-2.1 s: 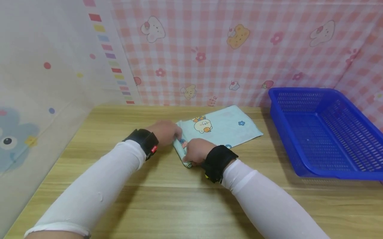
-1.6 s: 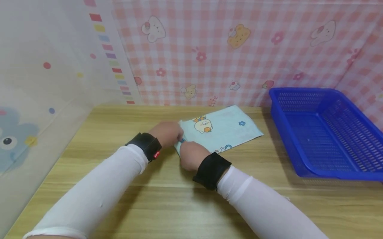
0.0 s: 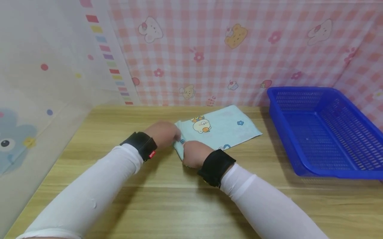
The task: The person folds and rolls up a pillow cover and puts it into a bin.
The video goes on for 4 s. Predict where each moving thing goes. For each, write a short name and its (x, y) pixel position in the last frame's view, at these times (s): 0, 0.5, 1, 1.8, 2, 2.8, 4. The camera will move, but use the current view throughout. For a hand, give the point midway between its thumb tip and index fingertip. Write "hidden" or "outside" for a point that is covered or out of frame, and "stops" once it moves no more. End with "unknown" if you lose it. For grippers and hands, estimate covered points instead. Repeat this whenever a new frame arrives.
light blue cartoon-print pillow cover: (215, 131) (215, 131) (214, 131) (214, 131) (208, 131) (205, 133) (200, 135)
left hand: (176, 139) (174, 139) (177, 139) (179, 138) (176, 142) (170, 144) (161, 145)
right hand: (187, 158) (187, 159) (185, 160) (193, 160) (193, 160) (184, 162) (174, 161)

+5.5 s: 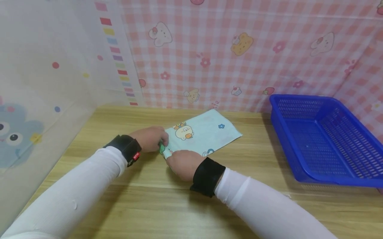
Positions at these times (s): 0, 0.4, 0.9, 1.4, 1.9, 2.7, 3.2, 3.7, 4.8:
left hand: (161, 146) (160, 146) (161, 144) (164, 142) (162, 145) (167, 144) (163, 146) (165, 145) (170, 144)
right hand: (174, 164) (174, 164) (173, 162) (177, 165) (177, 165) (179, 165) (177, 161) (174, 162) (183, 158)

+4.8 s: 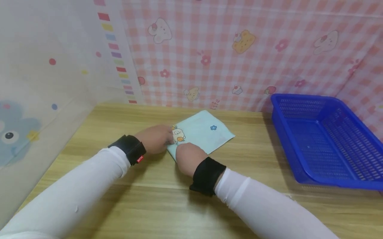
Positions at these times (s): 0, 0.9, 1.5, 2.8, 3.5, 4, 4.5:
light blue cartoon-print pillow cover: (198, 134) (197, 132) (196, 133) (186, 135) stops
right hand: (182, 158) (187, 157) (192, 156) (204, 152) (200, 153) (204, 148) (200, 154)

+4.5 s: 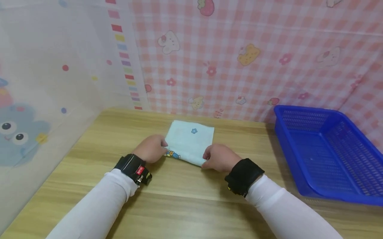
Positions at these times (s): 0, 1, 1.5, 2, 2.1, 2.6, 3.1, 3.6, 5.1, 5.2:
right hand: (203, 161) (207, 155) (206, 155) (205, 151) (205, 151) (206, 150) (203, 153) (204, 151) (204, 154) (203, 154)

